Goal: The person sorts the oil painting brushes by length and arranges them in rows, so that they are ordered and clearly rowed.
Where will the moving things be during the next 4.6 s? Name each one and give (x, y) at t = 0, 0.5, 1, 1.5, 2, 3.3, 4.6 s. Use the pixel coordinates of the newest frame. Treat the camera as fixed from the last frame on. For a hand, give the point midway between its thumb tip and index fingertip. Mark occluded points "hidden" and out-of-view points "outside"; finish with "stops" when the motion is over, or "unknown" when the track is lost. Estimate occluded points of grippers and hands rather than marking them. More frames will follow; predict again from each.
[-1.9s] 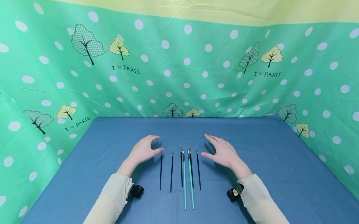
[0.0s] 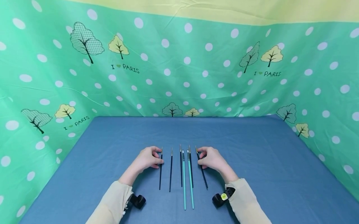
short dark blue paintbrush: (202, 169) (202, 167) (207, 157) (207, 147) (204, 140) (199, 136) (198, 135)
right hand: (196, 157) (196, 154) (203, 145) (205, 135) (203, 130) (196, 127) (200, 135)

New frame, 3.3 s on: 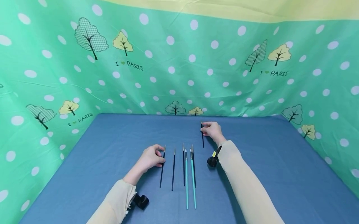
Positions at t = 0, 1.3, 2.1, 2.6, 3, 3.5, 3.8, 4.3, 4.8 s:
short dark blue paintbrush: (194, 167) (194, 167) (194, 167) (194, 167) (196, 165) (197, 165) (199, 164) (200, 156) (204, 145)
right hand: (200, 127) (203, 135) (191, 151) (190, 152) (191, 151) (191, 153) (192, 151) (196, 143) (202, 134)

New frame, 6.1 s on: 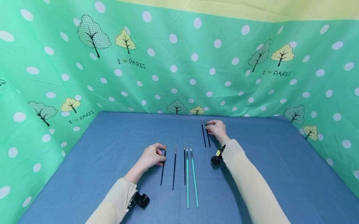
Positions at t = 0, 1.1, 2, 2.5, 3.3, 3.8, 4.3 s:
long turquoise paintbrush: (195, 179) (195, 179) (195, 179) (195, 179) (197, 179) (199, 178) (207, 178)
right hand: (205, 125) (207, 128) (199, 151) (194, 161) (191, 164) (194, 162) (202, 163)

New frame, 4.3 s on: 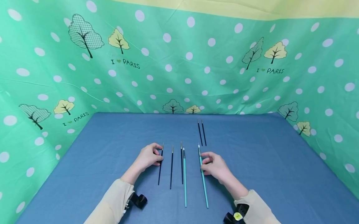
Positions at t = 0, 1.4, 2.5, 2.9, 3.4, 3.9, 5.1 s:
long turquoise paintbrush: (203, 177) (210, 179) (210, 179) (213, 187) stops
right hand: (199, 162) (205, 165) (207, 164) (200, 160) (185, 163) stops

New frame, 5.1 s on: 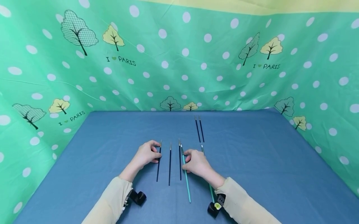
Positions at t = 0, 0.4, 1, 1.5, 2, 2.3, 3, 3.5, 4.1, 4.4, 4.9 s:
long turquoise paintbrush: (186, 174) (187, 174) (198, 172) (210, 172) stops
right hand: (181, 161) (183, 161) (195, 158) (206, 157) (208, 161) (208, 161) (208, 162) (205, 155) (184, 150) (178, 151) (176, 152)

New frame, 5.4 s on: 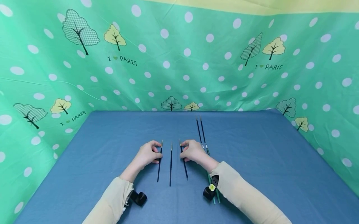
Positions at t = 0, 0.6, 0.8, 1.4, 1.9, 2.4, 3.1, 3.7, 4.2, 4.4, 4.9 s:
short dark blue paintbrush: (184, 161) (187, 152) (190, 145) (203, 130) (207, 128) stops
right hand: (178, 151) (182, 142) (186, 135) (199, 122) (205, 121) (205, 123) (205, 124) (205, 126) (192, 136) (186, 141) (173, 154)

